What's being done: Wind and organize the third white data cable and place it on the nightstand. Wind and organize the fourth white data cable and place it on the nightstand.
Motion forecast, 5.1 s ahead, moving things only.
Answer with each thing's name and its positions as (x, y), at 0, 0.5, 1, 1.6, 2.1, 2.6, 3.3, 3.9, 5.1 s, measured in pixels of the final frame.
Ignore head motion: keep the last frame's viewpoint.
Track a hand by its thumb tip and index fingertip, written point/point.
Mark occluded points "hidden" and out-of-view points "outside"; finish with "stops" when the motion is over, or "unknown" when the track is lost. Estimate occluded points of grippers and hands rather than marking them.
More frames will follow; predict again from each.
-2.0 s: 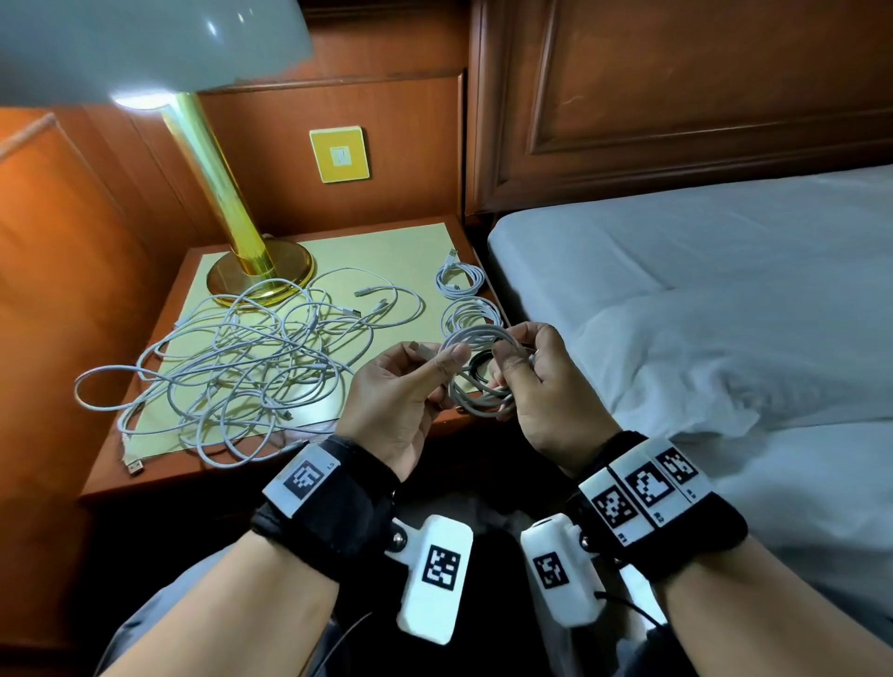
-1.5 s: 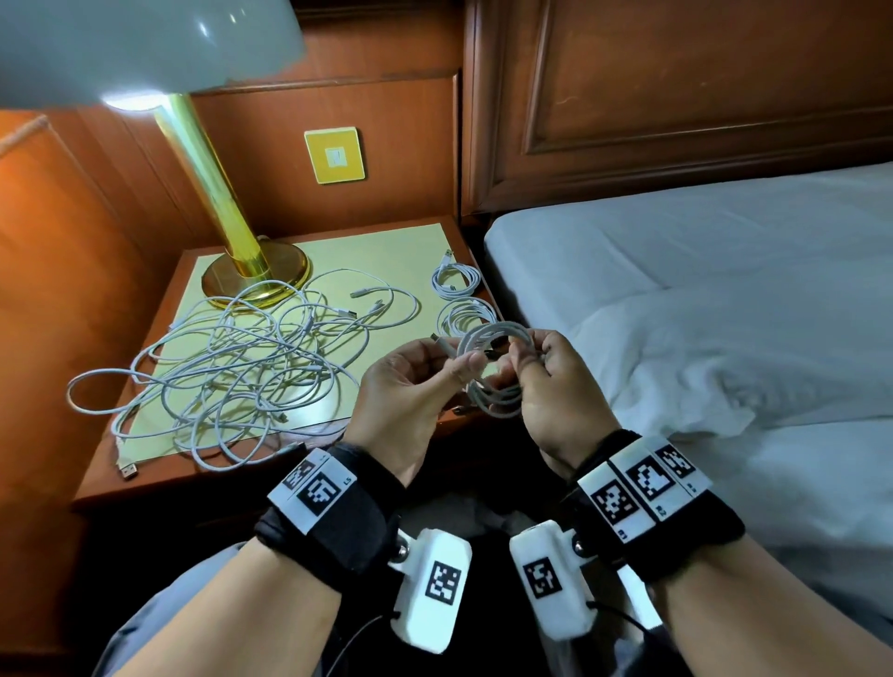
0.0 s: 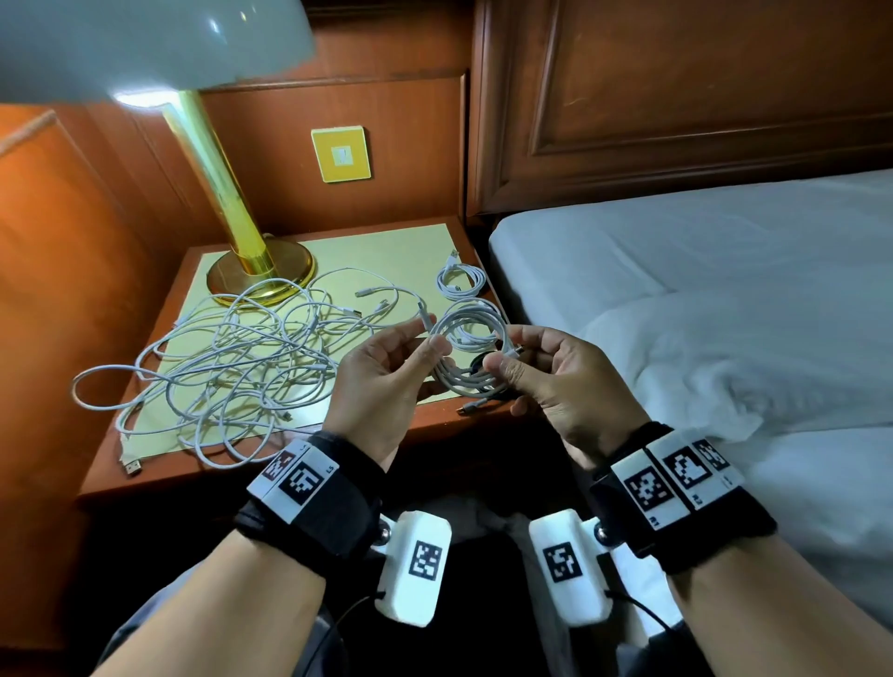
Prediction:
white coiled data cable: (469, 355) (470, 352) (457, 350) (441, 239) (444, 228) (442, 246) (422, 237) stops
left hand: (445, 338)/(441, 321) (445, 350)/(436, 329) (392, 343)/(391, 335) (334, 300)/(334, 303) (339, 279)/(342, 280) (346, 276)/(348, 276) (297, 281)/(302, 283) (205, 327)/(212, 331) (138, 356)/(140, 348)
right hand: (487, 357)/(497, 332) (498, 355)/(503, 333) (482, 344)/(487, 328) (452, 231)/(455, 229) (452, 222)/(458, 227) (449, 238)/(462, 242) (390, 286)/(407, 283) (360, 271)/(360, 277) (211, 347)/(224, 349)

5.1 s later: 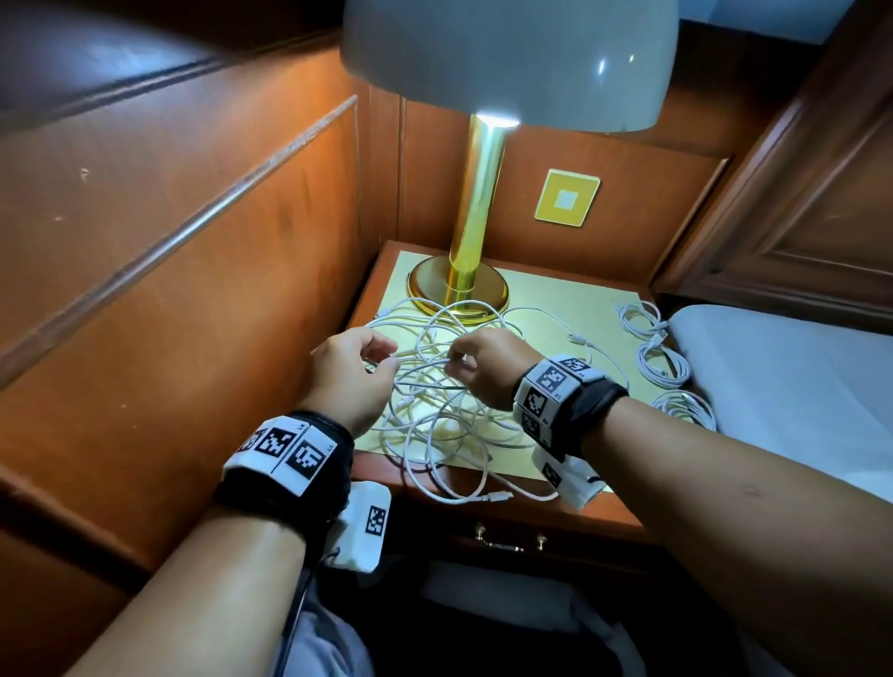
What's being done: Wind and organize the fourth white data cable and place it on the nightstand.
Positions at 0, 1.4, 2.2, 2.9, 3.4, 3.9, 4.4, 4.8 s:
white USB data cable: (426, 374) (419, 279) (434, 330) (432, 312) (431, 302) (443, 305) (454, 288) (511, 231)
left hand: (392, 354)/(395, 347) (414, 337)/(394, 295) (416, 349)/(418, 351) (397, 339)/(399, 326) (438, 342)/(422, 336) (445, 337)/(432, 344) (469, 338)/(438, 337) (469, 371)/(413, 318)
right hand: (444, 363)/(448, 366) (462, 260)/(446, 253) (436, 347)/(420, 335) (445, 303)/(447, 311) (458, 296)/(445, 307) (426, 320)/(425, 311) (432, 288)/(435, 291) (518, 197)/(511, 195)

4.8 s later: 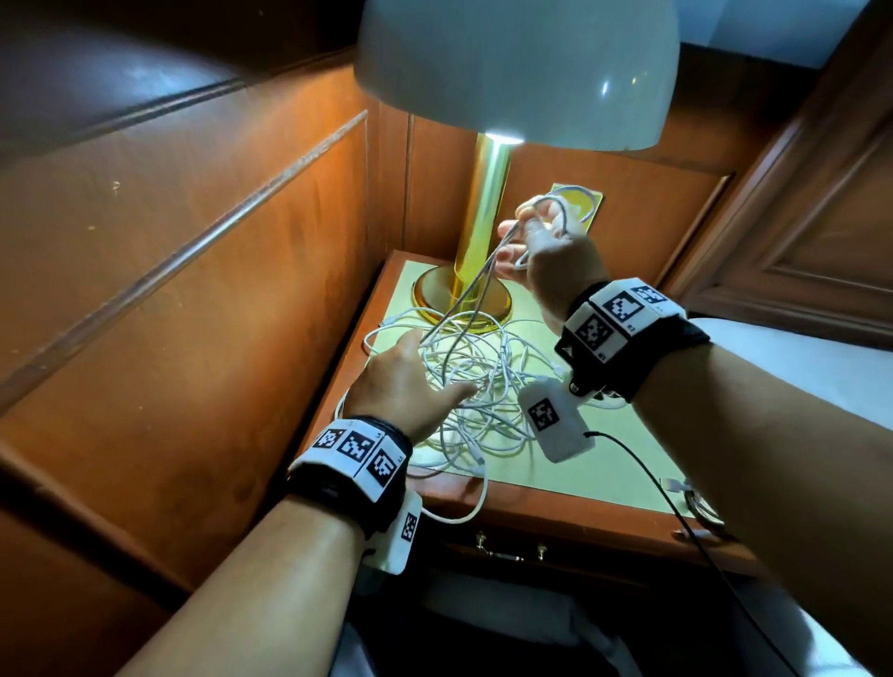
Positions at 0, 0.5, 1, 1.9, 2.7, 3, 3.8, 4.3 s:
white USB data cable: (516, 244) (556, 225) (568, 244) (516, 288) (556, 236) (583, 215) (555, 236) (544, 259)
left hand: (473, 381)/(418, 327) (469, 367)/(406, 312) (436, 347)/(435, 353) (462, 329)/(447, 316) (456, 359)/(447, 362) (432, 366)/(437, 371) (469, 322)/(466, 329) (489, 324)/(489, 318)
right hand: (523, 212)/(517, 210) (591, 199)/(567, 205) (591, 215)/(581, 221) (482, 284)/(492, 311) (544, 200)/(521, 222) (576, 180)/(544, 193) (525, 190)/(530, 233) (508, 214)/(520, 259)

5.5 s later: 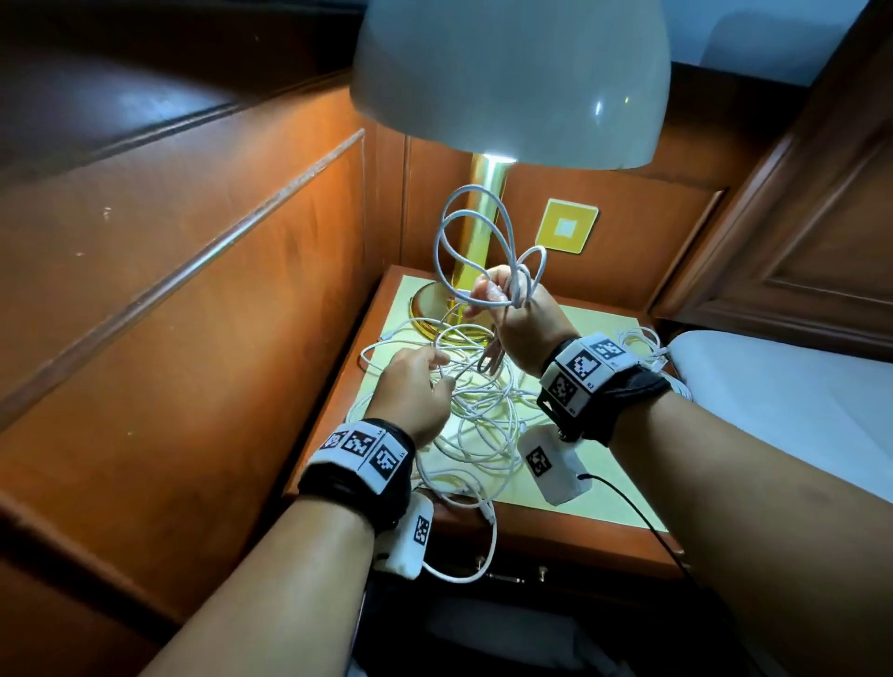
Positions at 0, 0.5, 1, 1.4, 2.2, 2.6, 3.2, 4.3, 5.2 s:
white USB data cable: (488, 268) (524, 241) (528, 242) (728, 410) (719, 644) (808, 541) (774, 540) (759, 558) (806, 587)
left hand: (448, 372)/(446, 357) (448, 358)/(443, 362) (444, 362)/(415, 340) (551, 431)/(574, 411) (717, 593)/(768, 588) (782, 565)/(762, 565) (748, 549)/(787, 554) (749, 509)/(766, 502) (727, 525)/(752, 539)
right hand: (484, 282)/(476, 297) (499, 258)/(492, 258) (503, 256)/(499, 262) (672, 400)/(654, 424) (842, 623)/(803, 631) outside (839, 532)/(810, 524) (808, 581)/(767, 519) (840, 586)/(775, 544)

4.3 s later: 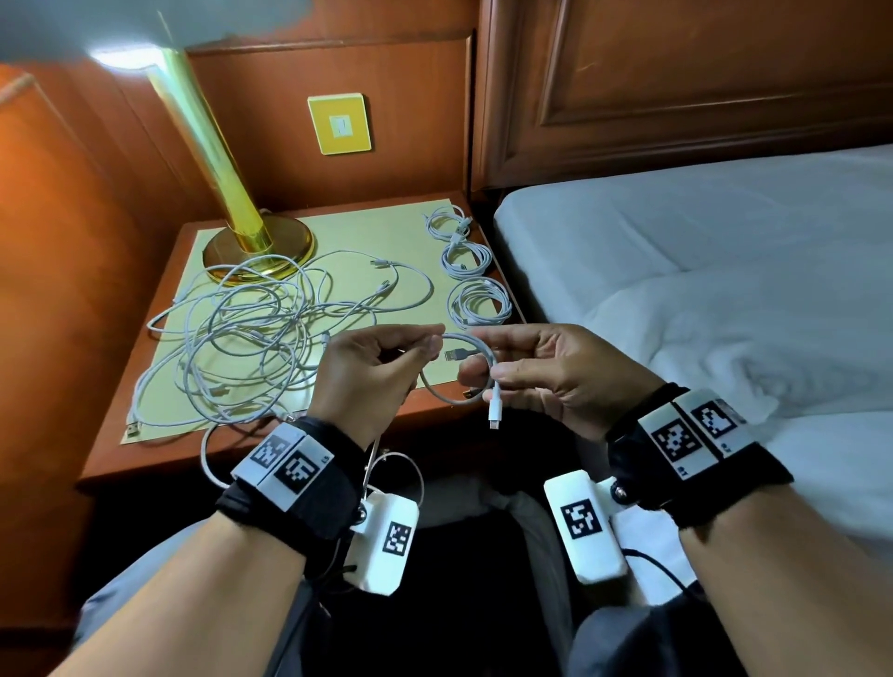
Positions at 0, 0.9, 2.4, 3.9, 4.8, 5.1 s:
white USB data cable: (455, 370) (501, 378) (466, 388) (513, 307) (514, 367) (539, 323)
left hand: (440, 333)/(446, 322) (431, 353)/(446, 356) (440, 345)/(452, 372) (430, 384)/(441, 374) (465, 425)/(457, 405) (415, 404)/(448, 397)
right hand: (492, 373)/(466, 336) (534, 367)/(481, 354) (484, 379)/(474, 380) (562, 278)/(544, 300) (519, 348)/(534, 361) (600, 263)/(593, 310)

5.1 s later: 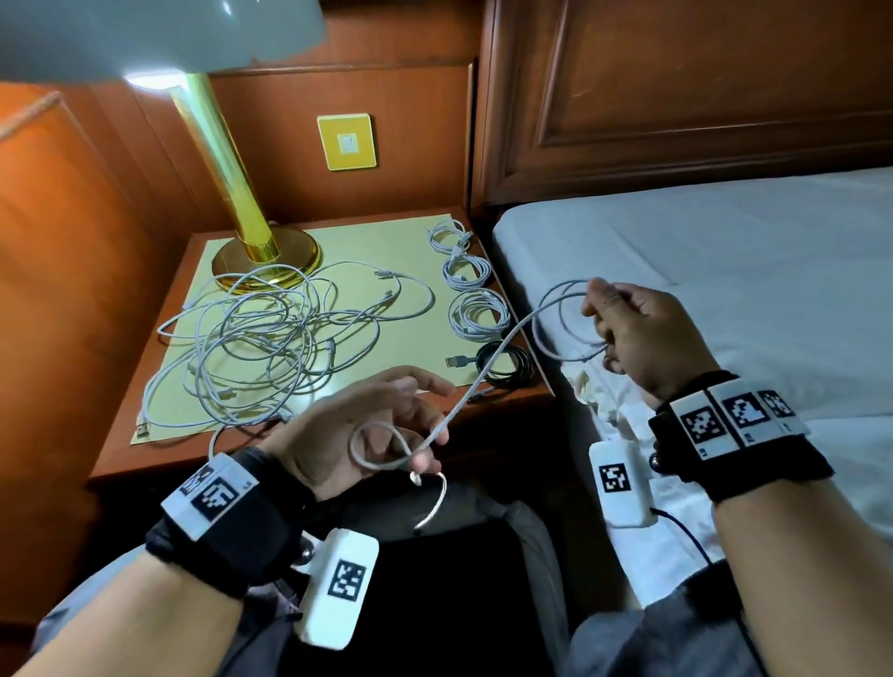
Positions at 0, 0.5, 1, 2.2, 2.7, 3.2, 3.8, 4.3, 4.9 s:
white USB data cable: (537, 329) (533, 332) (479, 381) (460, 443) (451, 403) (452, 403) (463, 406) (465, 395) (502, 356)
left hand: (422, 401)/(451, 398) (365, 425)/(374, 414) (438, 417)/(423, 354) (411, 402)/(422, 388) (435, 395)/(447, 393) (408, 349)/(433, 348) (433, 360)/(432, 381) (439, 368)/(441, 382) (440, 430)/(469, 421)
right hand: (593, 274)/(587, 318) (590, 279)/(584, 317) (523, 320)/(530, 362) (451, 396)/(475, 452) (495, 339)/(503, 394) (481, 354)/(460, 390) (486, 345)/(479, 400) (509, 331)/(515, 379) (520, 331)/(522, 376)

